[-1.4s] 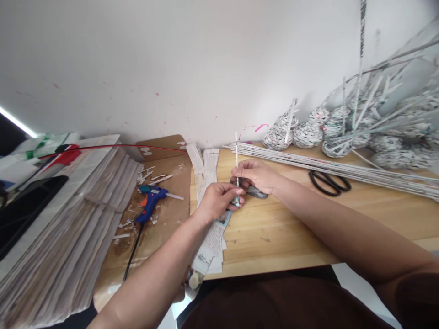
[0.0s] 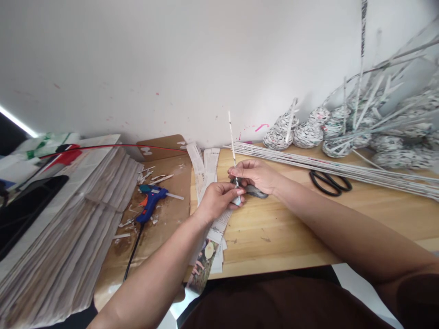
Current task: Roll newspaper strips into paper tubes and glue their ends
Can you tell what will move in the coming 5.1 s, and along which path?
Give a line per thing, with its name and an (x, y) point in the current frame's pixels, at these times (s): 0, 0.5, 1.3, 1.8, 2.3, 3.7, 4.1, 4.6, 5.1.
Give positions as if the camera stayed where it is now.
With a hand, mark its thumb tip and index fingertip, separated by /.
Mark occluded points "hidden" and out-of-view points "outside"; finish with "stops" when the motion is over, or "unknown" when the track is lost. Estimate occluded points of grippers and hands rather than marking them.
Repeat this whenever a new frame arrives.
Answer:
dark grey cloth: (254, 190) (254, 190) (254, 190) (254, 190) (254, 190) (254, 190) (250, 181) (244, 174) (252, 185)
left hand: (246, 189)/(245, 197) (245, 190)/(245, 195) (247, 193)/(245, 195) (249, 195)/(245, 200) (249, 195)/(246, 198) (250, 197)/(247, 201) (245, 192)/(244, 193) stops
right hand: (232, 172)/(236, 175) (232, 172)/(232, 177) (234, 171)/(238, 175) (233, 170)/(232, 173) (232, 170)/(236, 176) (234, 173)/(234, 176) (240, 184)/(238, 174) (235, 167)/(244, 175) (234, 174)/(225, 175)

